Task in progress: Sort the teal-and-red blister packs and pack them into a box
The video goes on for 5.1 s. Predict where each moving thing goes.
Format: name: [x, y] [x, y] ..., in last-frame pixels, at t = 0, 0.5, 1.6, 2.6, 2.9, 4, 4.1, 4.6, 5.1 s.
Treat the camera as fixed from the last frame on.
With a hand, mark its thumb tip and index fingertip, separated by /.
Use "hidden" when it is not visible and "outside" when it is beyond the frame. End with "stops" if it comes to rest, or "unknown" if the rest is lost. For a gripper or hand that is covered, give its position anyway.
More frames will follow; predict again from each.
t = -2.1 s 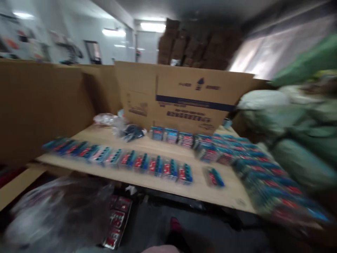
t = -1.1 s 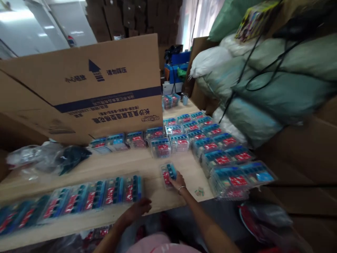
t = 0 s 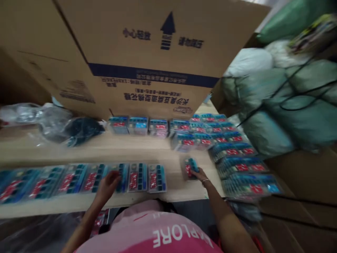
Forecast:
teal-and-red blister pack: [185, 140] [185, 140] [186, 138] [197, 160] [185, 172] [177, 174] [180, 174] [182, 171] [182, 171]
teal-and-red blister pack: hidden hidden hidden [189, 139] [189, 139] [188, 139] [188, 139] [187, 138] [190, 156]
left hand: [121, 176]/[120, 174] [185, 172]/[181, 162] [181, 140]/[179, 141] [189, 155]/[186, 152] [166, 178]/[162, 165] [175, 184]/[174, 173] [178, 177]/[177, 169] [186, 141]/[184, 146] [188, 152]/[185, 154]
right hand: [190, 169]/[194, 167] [185, 172]/[188, 170] [195, 142]/[195, 137] [196, 157]/[191, 152] [186, 168]/[186, 163] [194, 151]/[191, 143] [195, 147]/[190, 144] [191, 147]/[186, 132] [190, 156]/[186, 149]

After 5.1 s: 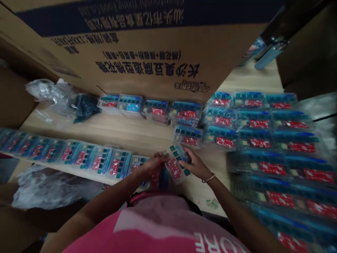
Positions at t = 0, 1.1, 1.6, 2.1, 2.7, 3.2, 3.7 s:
teal-and-red blister pack: [176, 162] [159, 175] stops
teal-and-red blister pack: [189, 136] [185, 135] [182, 140] [191, 172] [179, 182] [179, 184] [179, 189]
left hand: [172, 159]/[172, 158] [178, 137]/[168, 131] [173, 139]/[176, 137] [184, 161]/[187, 160] [167, 176]/[168, 161] [167, 187]/[171, 169] [167, 188]/[171, 170]
right hand: [179, 162]/[179, 149] [187, 140]/[189, 130] [179, 143]/[187, 135] [188, 169]/[196, 167] [179, 180]/[193, 178] [184, 181]/[192, 181] [184, 185]/[190, 181]

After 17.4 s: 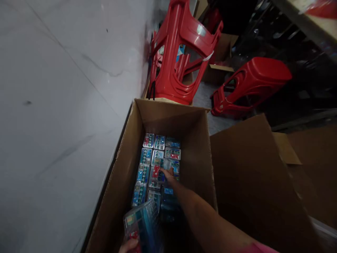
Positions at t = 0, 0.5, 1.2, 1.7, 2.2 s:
stack of teal-and-red blister packs: hidden hidden [149, 163] [150, 159] [147, 154]
stack of teal-and-red blister packs: [161, 171] [160, 141] stops
right hand: [158, 168]/[163, 166] [159, 139]/[161, 140] [151, 157]/[150, 150] [155, 154]/[152, 147] [151, 150]/[153, 143]

